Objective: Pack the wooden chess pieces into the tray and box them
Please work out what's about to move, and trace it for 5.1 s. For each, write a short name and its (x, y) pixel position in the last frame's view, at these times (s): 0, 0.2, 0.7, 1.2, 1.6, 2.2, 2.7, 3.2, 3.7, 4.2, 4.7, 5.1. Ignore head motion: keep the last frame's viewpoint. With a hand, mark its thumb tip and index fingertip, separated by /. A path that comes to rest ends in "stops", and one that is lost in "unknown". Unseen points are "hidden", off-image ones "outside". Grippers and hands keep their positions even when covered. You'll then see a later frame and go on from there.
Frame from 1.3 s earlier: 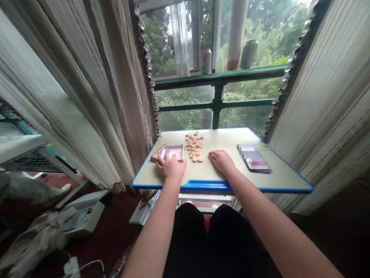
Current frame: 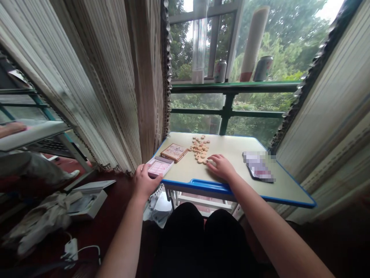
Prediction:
white tray with red grid sheet: (160, 167) (169, 166) (179, 161) (180, 151) stops
brown printed chess box lid: (175, 152) (175, 152) (175, 152) (185, 140) (183, 140) (178, 144) stops
left hand: (159, 173)/(151, 165) (173, 175)/(164, 169) (185, 155)/(177, 148) (187, 146)/(182, 149) (187, 146)/(183, 147) (199, 154)/(199, 156) (200, 153)/(199, 154) (200, 153)/(201, 155) (201, 153)/(201, 154) stops
right hand: (207, 164)/(207, 159) (208, 165)/(206, 159) (210, 162)/(207, 158) (203, 153)/(200, 153) (204, 154)/(201, 154) (207, 153)/(206, 154) (209, 154)/(209, 155) (209, 156)/(206, 157) (204, 156)/(204, 157) (205, 156)/(205, 156) (210, 157)/(207, 156) (210, 155)/(208, 156)

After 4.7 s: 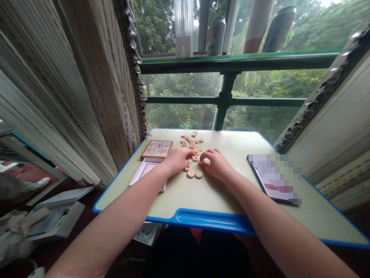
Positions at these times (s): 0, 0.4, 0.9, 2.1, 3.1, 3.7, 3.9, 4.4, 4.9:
round wooden chess piece: (191, 174) (191, 174) (191, 174) (195, 165) stops
round wooden chess piece, red character: (199, 175) (199, 175) (198, 174) (201, 164) (201, 166) hidden hidden hidden hidden
left hand: (185, 160)/(195, 157) (188, 158)/(195, 158) (180, 161)/(190, 163) (195, 168)/(194, 166) (198, 169)/(197, 168) (197, 162)/(195, 167) (198, 163)/(195, 166) (191, 154)/(190, 152) (192, 155)/(194, 155)
right hand: (204, 164)/(200, 162) (204, 162)/(201, 163) (199, 173)/(198, 172) (200, 162)/(202, 167) (202, 164)/(200, 164) (202, 159)/(199, 157) (198, 155)/(195, 146) (196, 157)/(197, 148) (199, 155)/(199, 152)

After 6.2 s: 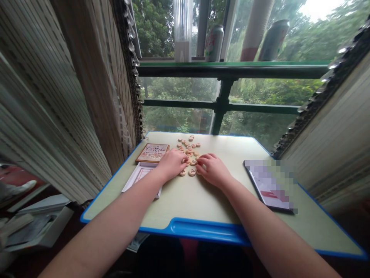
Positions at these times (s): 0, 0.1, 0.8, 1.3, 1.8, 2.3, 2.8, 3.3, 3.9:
left hand: (188, 163)/(187, 161) (188, 162)/(187, 161) (193, 164)/(191, 165) (189, 162)/(192, 161) (184, 156)/(191, 151) (181, 158)/(190, 156) (183, 159)/(188, 158) (186, 156)/(184, 150) (186, 154)/(185, 153)
right hand: (197, 165)/(197, 165) (195, 166)/(195, 163) (200, 161)/(201, 161) (206, 159)/(202, 159) (208, 160)/(204, 160) (207, 158)/(206, 160) (208, 157)/(208, 162) (209, 156)/(208, 158) (196, 154)/(195, 154)

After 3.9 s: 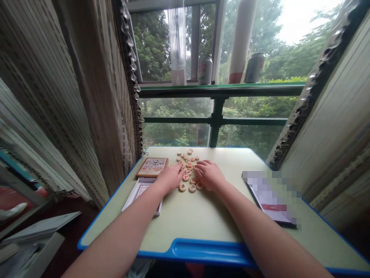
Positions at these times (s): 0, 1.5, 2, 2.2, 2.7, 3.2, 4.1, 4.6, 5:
left hand: (184, 170)/(183, 169) (175, 174)/(181, 172) (174, 172)/(180, 172) (173, 174)/(180, 170) (178, 175)/(186, 170) (176, 174)/(181, 173) (179, 175)/(182, 176) stops
right hand: (194, 170)/(193, 170) (195, 172)/(192, 170) (195, 172)/(192, 169) (195, 173)/(193, 174) (187, 177)/(184, 167) (191, 174)/(191, 172) (196, 176)/(191, 178) stops

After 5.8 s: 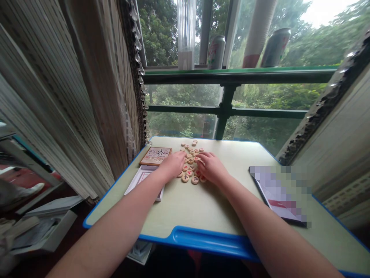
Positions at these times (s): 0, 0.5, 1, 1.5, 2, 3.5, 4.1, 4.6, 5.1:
left hand: (185, 159)/(188, 153) (191, 164)/(192, 158) (196, 163)/(195, 157) (198, 166)/(197, 163) (198, 165)/(195, 166) (192, 158)/(191, 161) (193, 158)/(194, 158) (172, 157)/(179, 151) (183, 158)/(187, 155)
right hand: (197, 160)/(195, 156) (196, 160)/(195, 159) (194, 162)/(194, 164) (200, 163)/(200, 167) (205, 161)/(199, 160) (202, 163)/(201, 165) (201, 164)/(199, 166) (196, 155)/(194, 151) (186, 147)/(184, 143)

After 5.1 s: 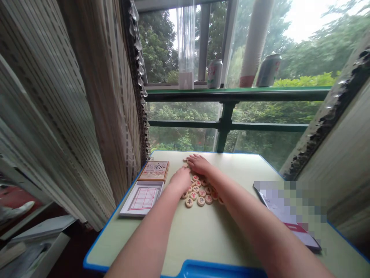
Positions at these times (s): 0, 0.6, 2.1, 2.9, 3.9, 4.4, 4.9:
left hand: (186, 175)/(189, 171) (182, 176)/(183, 175) (190, 185)/(194, 176) (198, 184)/(205, 185) (203, 177)/(202, 176) (202, 174)/(201, 174) (203, 170)/(203, 176)
right hand: (188, 162)/(186, 158) (184, 167)/(181, 166) (209, 185)/(206, 186) (209, 181)/(207, 180) (211, 182)/(205, 182) stops

